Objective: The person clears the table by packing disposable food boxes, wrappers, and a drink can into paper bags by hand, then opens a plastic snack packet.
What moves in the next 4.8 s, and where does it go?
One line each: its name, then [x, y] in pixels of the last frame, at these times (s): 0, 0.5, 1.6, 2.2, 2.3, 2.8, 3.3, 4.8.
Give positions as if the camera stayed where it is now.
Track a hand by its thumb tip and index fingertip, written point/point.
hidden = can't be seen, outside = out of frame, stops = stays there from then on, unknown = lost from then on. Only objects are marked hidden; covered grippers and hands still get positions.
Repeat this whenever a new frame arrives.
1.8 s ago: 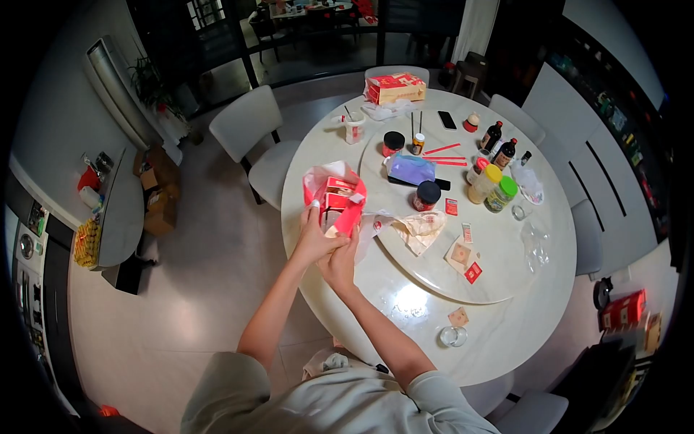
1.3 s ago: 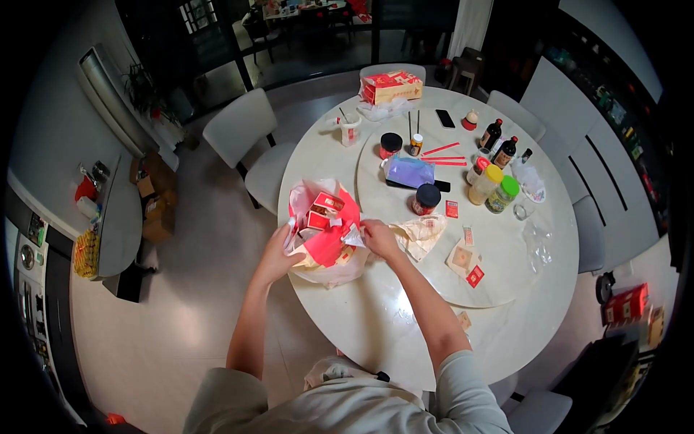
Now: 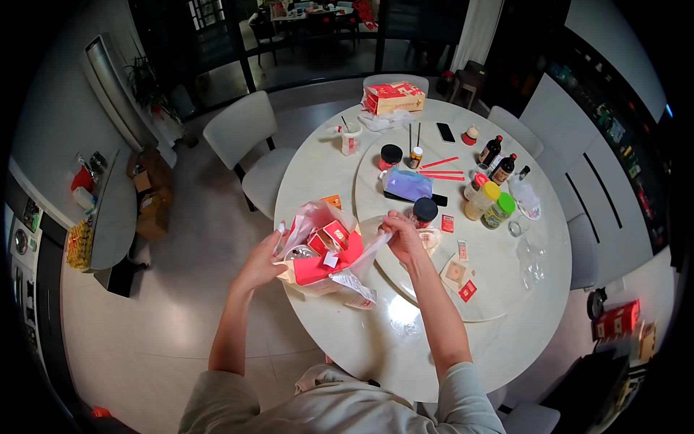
plastic bag of red food boxes and wrappers: [323, 250] [342, 260] [341, 247] [342, 238] stops
small tan paper packet: [455, 334] [455, 334] [455, 334] [455, 334] [455, 334] [455, 334] [458, 339] [522, 279]
small clear glass: [450, 358] [450, 358] [450, 358] [450, 358] [450, 358] [454, 354] [468, 358] [480, 363]
left hand: [283, 265]/[281, 224] [338, 270]/[340, 244] [306, 214]/[303, 201] [299, 235]/[286, 221] [292, 243]/[276, 233] [405, 313]/[407, 303] [451, 341]/[460, 333] [522, 278]/[521, 278]
right hand: [384, 219]/[384, 213] [350, 227]/[347, 206] [386, 210]/[389, 191] [437, 284]/[439, 277] [440, 317]/[441, 311] [437, 363]/[465, 346] [457, 365]/[478, 355] [527, 308]/[539, 299]

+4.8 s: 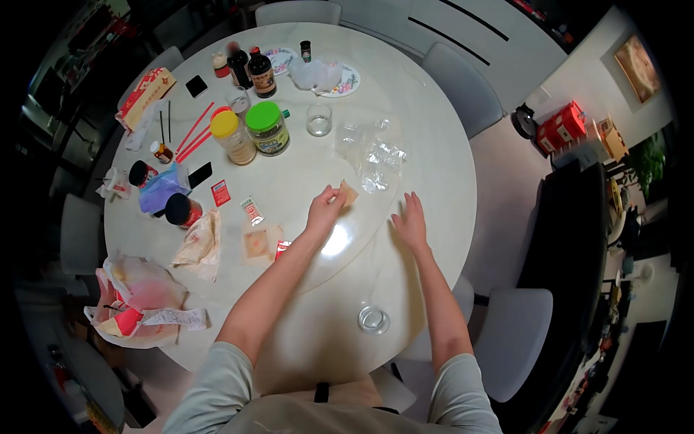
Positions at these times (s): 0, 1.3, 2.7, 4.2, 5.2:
small tan paper packet: [347, 194] [302, 292] [341, 197] [392, 169] [422, 110]
clear plastic wrapper: [372, 154] [321, 278] [352, 195] [393, 170] [431, 117]
left hand: [345, 195]/[348, 193] [304, 289]/[305, 269] [336, 192]/[342, 193] [384, 172]/[386, 172] [413, 115]/[417, 117]
right hand: [395, 217]/[408, 195] [311, 286]/[302, 275] [365, 193]/[351, 177] [403, 156]/[387, 148] [423, 96]/[422, 91]

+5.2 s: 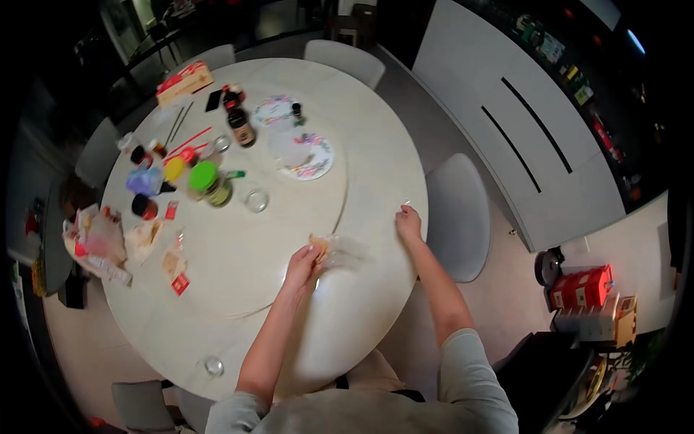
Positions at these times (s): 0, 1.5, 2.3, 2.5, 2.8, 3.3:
small tan paper packet: [319, 246] [280, 224] [277, 230] [277, 222] [282, 221] [421, 218]
clear plastic wrapper: [345, 253] [294, 221] [286, 223] [288, 221] [298, 232] [435, 229]
crumpled translucent white plastic bag: [290, 145] [290, 145] [284, 153] [280, 164] [286, 202] [416, 204]
left hand: [318, 244]/[323, 248] [277, 221]/[282, 218] [275, 226]/[274, 224] [275, 221]/[276, 218] [282, 221]/[283, 215] [422, 215]/[423, 213]
right hand: [396, 213]/[401, 205] [303, 195]/[299, 187] [302, 161]/[295, 151] [306, 175]/[293, 165] [313, 223]/[306, 219] [432, 232]/[441, 212]

